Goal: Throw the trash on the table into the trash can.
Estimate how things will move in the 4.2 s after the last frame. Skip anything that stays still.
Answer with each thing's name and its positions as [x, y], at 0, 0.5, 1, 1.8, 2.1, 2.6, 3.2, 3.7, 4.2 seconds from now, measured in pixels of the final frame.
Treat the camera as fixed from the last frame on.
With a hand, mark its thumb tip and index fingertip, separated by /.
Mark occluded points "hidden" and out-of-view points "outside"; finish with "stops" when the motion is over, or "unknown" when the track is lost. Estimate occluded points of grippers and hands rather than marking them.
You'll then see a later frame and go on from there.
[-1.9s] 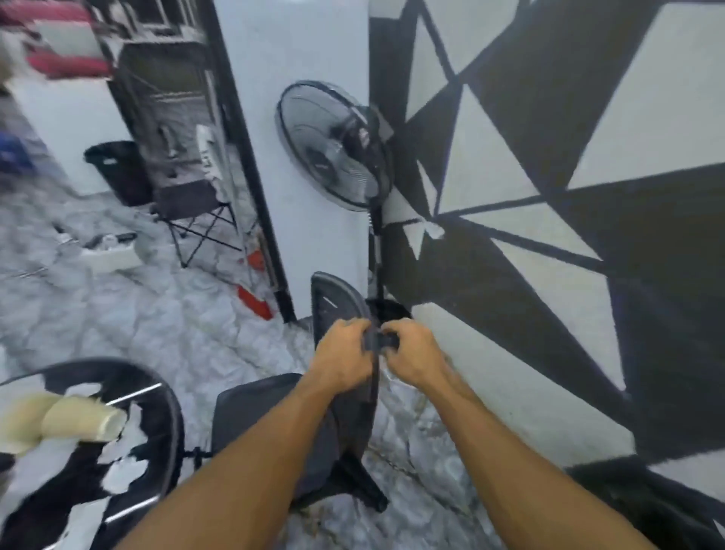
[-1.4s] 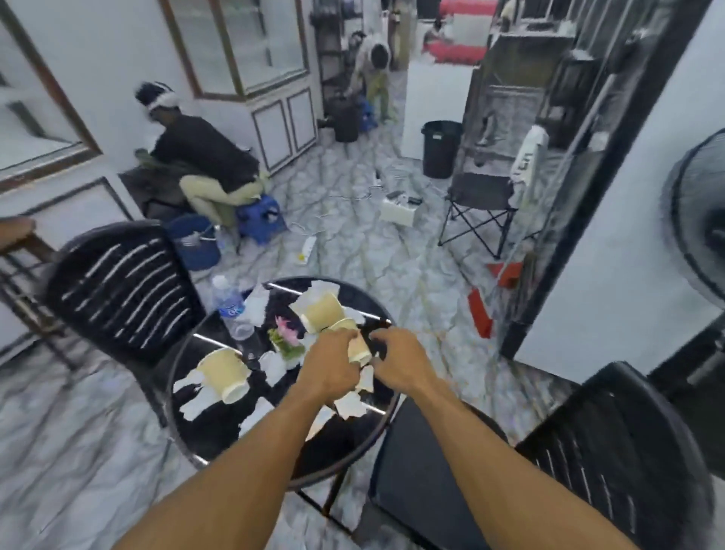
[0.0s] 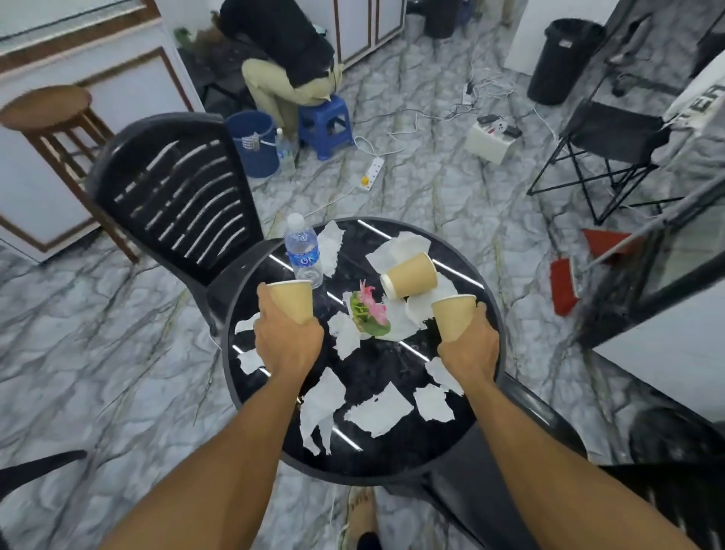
tan paper cup: [291, 302] outside hidden hidden hidden hidden hidden hidden hidden
tan paper cup: [454, 316] outside outside outside outside outside outside hidden hidden
left hand: [311, 321]/[264, 286] [690, 453]/[664, 360] unknown
right hand: [443, 350]/[474, 312] outside unknown

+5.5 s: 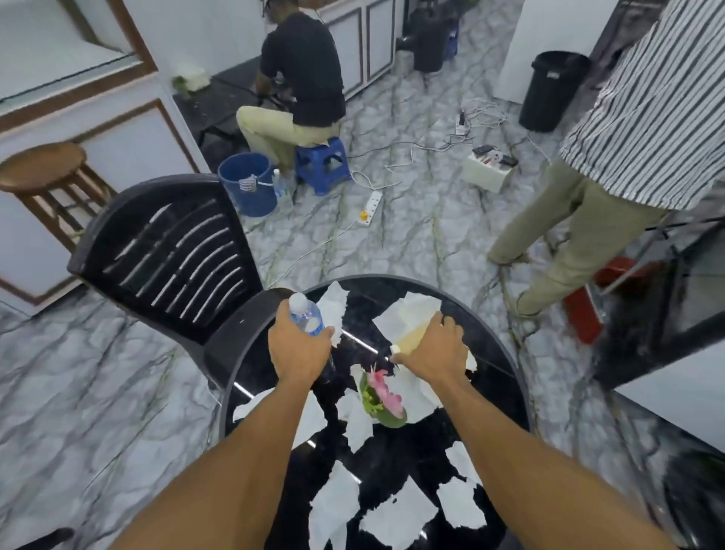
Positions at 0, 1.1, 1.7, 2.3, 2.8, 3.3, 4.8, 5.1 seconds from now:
tan paper cup: [412, 338] [609, 409] hidden hidden outside outside stops
clear plastic water bottle with blue label: [306, 319] [613, 435] hidden hidden hidden hidden hidden hidden
left hand: [333, 328]/[300, 306] [623, 444]/[596, 391] unknown
right hand: [390, 357]/[440, 317] [602, 489]/[720, 424] unknown

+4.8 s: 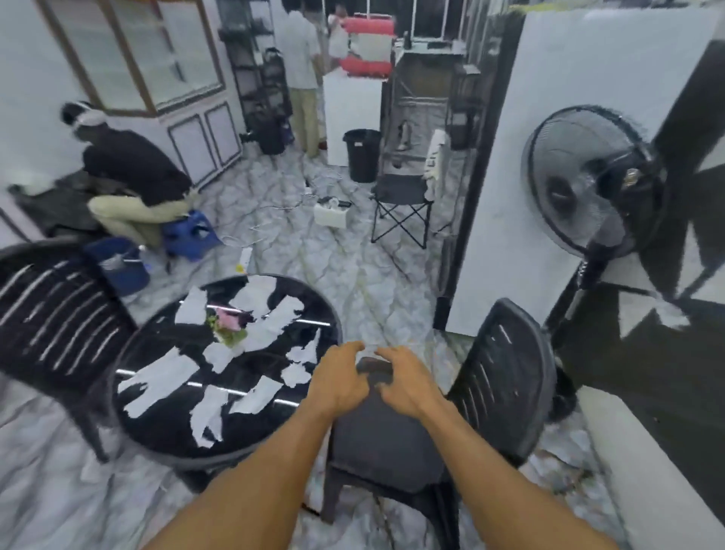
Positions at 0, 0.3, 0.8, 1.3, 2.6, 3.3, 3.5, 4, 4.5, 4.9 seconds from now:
bunch of torn white tissues: [208, 414] [208, 414] [232, 398] [231, 370] [541, 408] outside outside outside outside outside
small white tissue scraps: [296, 374] [296, 374] [282, 370] [263, 365] [590, 451] outside outside outside outside outside
left hand: [366, 377]/[364, 352] [266, 379]/[262, 362] [249, 396]/[242, 398] [226, 371]/[217, 355] [550, 439]/[555, 438] outside outside outside outside outside
right hand: [380, 386]/[379, 351] [294, 375]/[292, 355] [288, 372]/[280, 367] [272, 361]/[257, 364] [602, 482]/[590, 475] outside outside outside outside outside

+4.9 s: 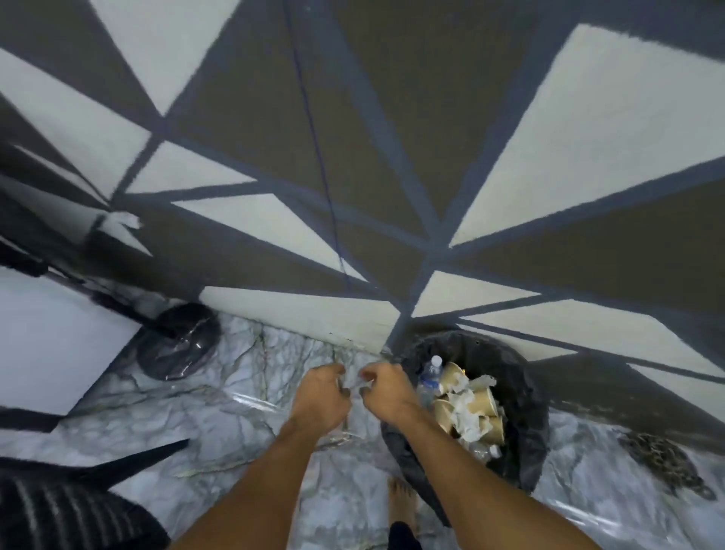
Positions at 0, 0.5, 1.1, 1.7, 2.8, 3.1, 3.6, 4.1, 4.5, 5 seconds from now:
large torn white tissues: outside outside outside hidden outside outside outside outside [314, 338] [456, 377]
bunch of white tissue sheets: outside outside outside outside outside outside outside [42, 381] [331, 339] [472, 392]
left hand: [343, 392]/[344, 376] outside unknown
right hand: [365, 390]/[358, 383] outside outside outside outside outside outside [18, 400]/[14, 395] [333, 350]/[323, 348] [489, 399]/[484, 401]

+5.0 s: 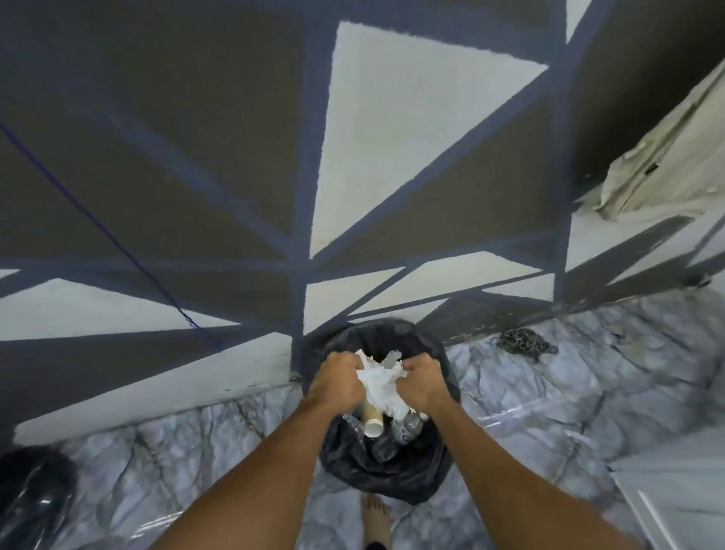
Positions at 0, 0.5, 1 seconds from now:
large torn white tissues: [372, 380] [388, 374] [393, 369]
bunch of white tissue sheets: [390, 386] [405, 392] [408, 385]
left hand: [353, 384]/[364, 372] [375, 380]/[374, 360] [375, 377]/[377, 364]
right hand: [406, 385]/[403, 389] [403, 385]/[402, 374] [403, 378]/[398, 368]

